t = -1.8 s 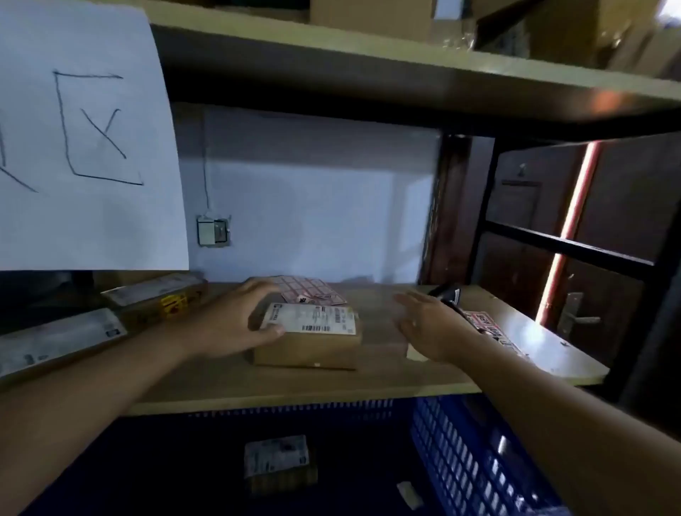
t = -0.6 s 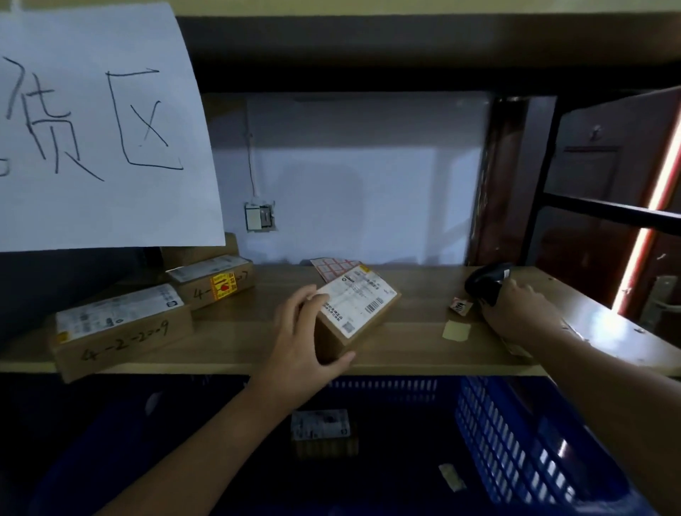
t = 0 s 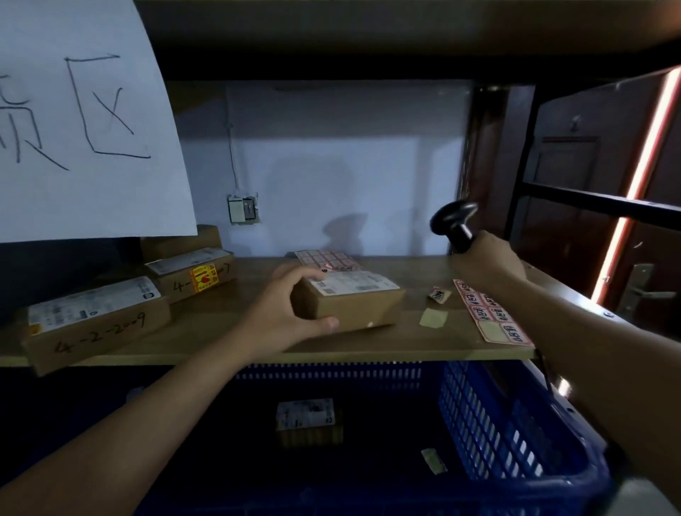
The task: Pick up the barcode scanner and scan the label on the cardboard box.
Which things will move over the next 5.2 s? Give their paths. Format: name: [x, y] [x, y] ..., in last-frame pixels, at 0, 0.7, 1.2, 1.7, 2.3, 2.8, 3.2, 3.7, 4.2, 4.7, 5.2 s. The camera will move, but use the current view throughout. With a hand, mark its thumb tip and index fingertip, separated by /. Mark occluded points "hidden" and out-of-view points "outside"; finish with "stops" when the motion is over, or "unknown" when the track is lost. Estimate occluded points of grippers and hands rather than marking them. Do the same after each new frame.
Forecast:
small cardboard box with white shipping label: [351, 299] [316, 294] [319, 293] [316, 287] [329, 236] [330, 228] [329, 226] [328, 227] [315, 241] [322, 306] [307, 300]
black handheld barcode scanner: [458, 229] [434, 243] [402, 249] [389, 250] [414, 239] [396, 239] [399, 236] [399, 243] [398, 252] [410, 250] [405, 261]
left hand: [339, 320]/[327, 272] [366, 315]/[349, 289] [337, 323]/[339, 280] [333, 313]/[319, 276] [320, 288]/[330, 263] [327, 282]/[340, 251] [327, 284]/[338, 251] [330, 286]/[335, 253] [329, 278]/[288, 220] [289, 326]/[319, 287] [307, 322]/[311, 303]
right hand: [459, 257]/[464, 255] [443, 273]/[444, 261] [407, 275]/[412, 270] [381, 271]/[383, 263] [393, 246]/[397, 253] [369, 242]/[374, 252] [375, 239]/[377, 249] [373, 246]/[376, 254] [372, 258]/[379, 272] [382, 259]/[391, 270] [379, 268]/[386, 282]

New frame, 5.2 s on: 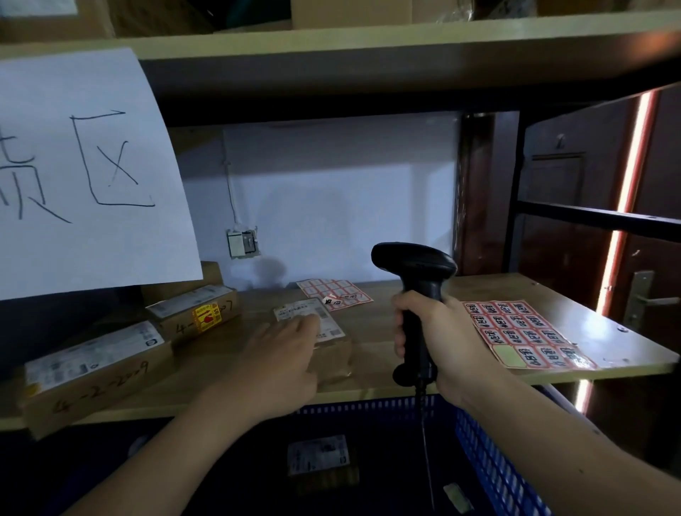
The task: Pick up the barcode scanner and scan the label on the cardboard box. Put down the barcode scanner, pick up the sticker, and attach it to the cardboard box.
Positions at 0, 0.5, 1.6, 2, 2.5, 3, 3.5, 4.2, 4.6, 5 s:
small cardboard box with white shipping label: [316, 337] [301, 330] [324, 280] [323, 281] [321, 283] [306, 286] [309, 290] [294, 294] [288, 294] [263, 309]
black handheld barcode scanner: [417, 295] [395, 304] [400, 296] [390, 304] [392, 299] [415, 250] [430, 288] [431, 299] [451, 312] [451, 312]
left hand: [318, 361]/[321, 340] [325, 353]/[317, 312] [325, 334]/[325, 319] [329, 338]/[325, 323] [329, 345]/[322, 325] [320, 328]/[307, 314] [322, 334]/[310, 314] [315, 330]/[297, 310] [307, 338]/[286, 312] [283, 351]/[262, 333]
right hand: [389, 301]/[398, 315] [370, 310]/[375, 322] [373, 295]/[375, 310] [364, 302]/[367, 321] [364, 297]/[370, 324] [397, 255]/[412, 265] [426, 309]/[441, 293] [420, 303]/[450, 279] [352, 292]/[356, 293] [318, 301]/[324, 294]

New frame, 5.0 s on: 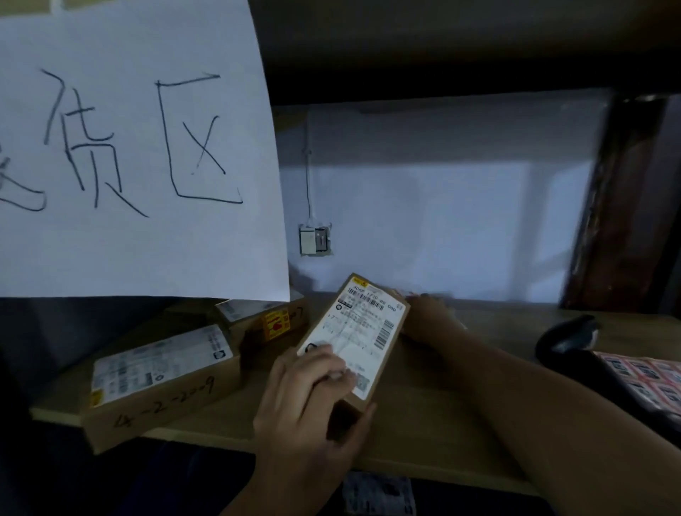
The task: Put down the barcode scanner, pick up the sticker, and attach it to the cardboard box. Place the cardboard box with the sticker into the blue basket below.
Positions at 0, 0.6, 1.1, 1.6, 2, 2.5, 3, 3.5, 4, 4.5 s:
small cardboard box with white shipping label: [352, 340] [351, 339] [352, 331] [388, 337] [389, 338] [389, 338] [437, 318] [444, 357] [463, 353] [471, 418]
red-bordered white sticker with black characters: [414, 317] [404, 300] [415, 297] [416, 321] [407, 352] [404, 344] [447, 340] [466, 392] [489, 376] [516, 461]
left hand: [373, 399]/[351, 375] [369, 391]/[345, 371] [374, 390]/[351, 365] [405, 403]/[392, 383] [403, 409]/[391, 388] [404, 409]/[393, 391] [424, 362]/[374, 305] [464, 347]/[452, 322] [464, 348]/[447, 306] [484, 444]/[420, 286]
right hand: [397, 319]/[402, 310] [409, 303]/[416, 296] [418, 294]/[417, 279] [416, 312]/[408, 312] [400, 339]/[409, 345] [394, 341]/[441, 306] [435, 333]/[462, 293] [462, 347]/[457, 330] [495, 344]/[471, 323] [498, 412]/[485, 329]

